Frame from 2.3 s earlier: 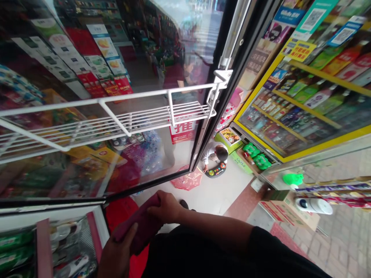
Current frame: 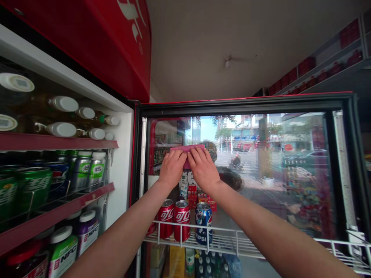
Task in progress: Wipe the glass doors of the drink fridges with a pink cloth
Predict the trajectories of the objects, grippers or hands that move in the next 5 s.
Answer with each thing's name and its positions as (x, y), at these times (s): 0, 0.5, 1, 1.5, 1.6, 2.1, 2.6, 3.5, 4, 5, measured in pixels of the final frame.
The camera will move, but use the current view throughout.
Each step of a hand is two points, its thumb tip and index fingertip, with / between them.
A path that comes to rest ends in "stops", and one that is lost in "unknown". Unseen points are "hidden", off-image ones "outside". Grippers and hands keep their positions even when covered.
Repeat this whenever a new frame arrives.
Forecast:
pink cloth: (187, 156) (184, 159) (168, 134) (160, 135) (160, 140) (160, 161) (160, 176) (184, 127) (189, 150) (201, 147)
left hand: (183, 159)/(187, 157) (182, 172)/(183, 155) (166, 147)/(166, 131) (158, 148)/(158, 133) (157, 152)/(157, 137) (157, 173)/(157, 158) (156, 190)/(160, 175) (182, 139)/(185, 125) (185, 162)/(189, 149) (197, 160)/(203, 147)
right hand: (192, 164)/(187, 153) (184, 175)/(183, 156) (168, 149)/(167, 131) (160, 150)/(157, 133) (159, 154)/(158, 138) (160, 176)/(158, 158) (161, 191)/(159, 174) (190, 141)/(185, 123) (194, 164)/(190, 148) (208, 162)/(204, 145)

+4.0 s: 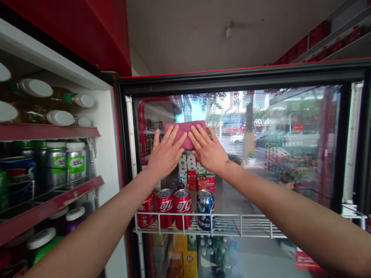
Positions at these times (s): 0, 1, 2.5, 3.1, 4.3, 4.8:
pink cloth: (186, 135) (200, 131) (222, 168) (239, 111) (246, 152) (256, 171)
left hand: (182, 149)/(186, 134) (196, 146)/(202, 130) (215, 181)/(221, 168) (226, 123)/(238, 108) (240, 167)/(246, 151) (257, 192)/(259, 172)
right hand: (192, 151)/(187, 133) (208, 148)/(204, 128) (236, 182)/(226, 165) (250, 124)/(240, 106) (251, 168)/(254, 146) (267, 189)/(261, 168)

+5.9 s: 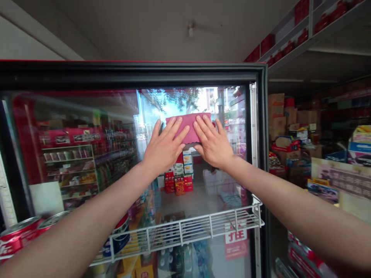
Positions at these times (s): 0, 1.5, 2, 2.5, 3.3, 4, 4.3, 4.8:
pink cloth: (189, 128) (208, 104) (211, 114) (218, 150) (228, 135) (232, 113) (232, 132) (234, 159)
left hand: (183, 145)/(188, 127) (195, 114)/(206, 100) (203, 128)/(209, 113) (209, 164)/(217, 151) (223, 147)/(226, 132) (231, 126)/(233, 111) (231, 145)/(233, 131) (232, 172)/(236, 159)
right hand: (193, 145)/(192, 122) (218, 116)/(212, 98) (218, 128)/(214, 108) (226, 165)/(221, 147) (240, 142)/(230, 131) (240, 121)/(232, 110) (242, 140)/(232, 129) (244, 167)/(236, 159)

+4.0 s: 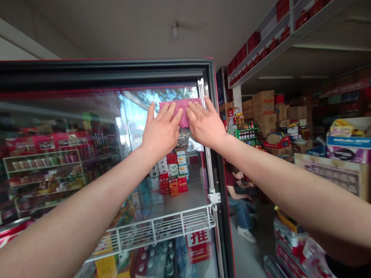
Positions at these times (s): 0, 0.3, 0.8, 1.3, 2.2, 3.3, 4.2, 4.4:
pink cloth: (181, 113) (184, 133) (189, 160) (191, 179) (178, 116) (169, 159) (145, 110) (139, 96)
left hand: (180, 127)/(183, 110) (182, 146)/(185, 132) (185, 174)/(191, 161) (186, 189)/(191, 178) (168, 122)/(174, 113) (160, 175)/(168, 159) (144, 133)/(141, 105) (138, 120)/(135, 91)
right hand: (190, 120)/(184, 109) (195, 140)/(185, 129) (199, 168)/(192, 160) (203, 184)/(197, 180) (189, 118)/(180, 111) (181, 171)/(171, 157) (152, 129)/(148, 103) (146, 116)/(143, 90)

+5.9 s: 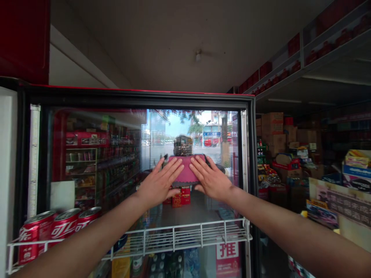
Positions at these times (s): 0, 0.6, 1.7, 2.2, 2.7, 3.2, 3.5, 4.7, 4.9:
pink cloth: (187, 168) (173, 119) (165, 180) (158, 151) (152, 119) (150, 135) (146, 162) (132, 146) (128, 124)
left hand: (181, 190)/(184, 166) (172, 138)/(173, 115) (163, 207)/(165, 180) (155, 173)/(155, 149) (153, 139)/(151, 115) (150, 156)/(150, 132) (144, 183)/(146, 158) (131, 170)/(132, 141) (127, 141)/(128, 120)
right hand: (194, 186)/(189, 165) (179, 128)/(174, 113) (175, 192)/(166, 178) (163, 166)/(158, 147) (156, 130)/(153, 114) (154, 148)/(154, 131) (151, 174)/(149, 156) (135, 149)/(136, 136) (131, 131)/(127, 121)

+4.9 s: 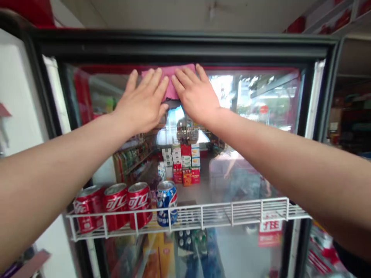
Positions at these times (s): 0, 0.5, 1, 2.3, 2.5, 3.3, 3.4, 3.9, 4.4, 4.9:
pink cloth: (169, 81) (166, 83) (162, 119) (140, 76) (141, 81) (136, 130) (136, 137) (136, 162) (131, 145) (105, 76)
left hand: (171, 103)/(167, 77) (166, 102)/(165, 78) (160, 135)/(163, 115) (138, 94)/(136, 70) (139, 99)/(136, 76) (134, 145)/(132, 126) (134, 151)/(132, 133) (137, 184)/(133, 161) (129, 167)/(128, 143) (103, 93)/(101, 70)
right hand: (176, 90)/(165, 79) (171, 100)/(168, 79) (171, 134)/(162, 116) (151, 88)/(143, 70) (151, 97)/(143, 76) (146, 142)/(137, 127) (146, 150)/(137, 135) (147, 172)/(141, 164) (144, 155)/(133, 145) (112, 88)/(105, 70)

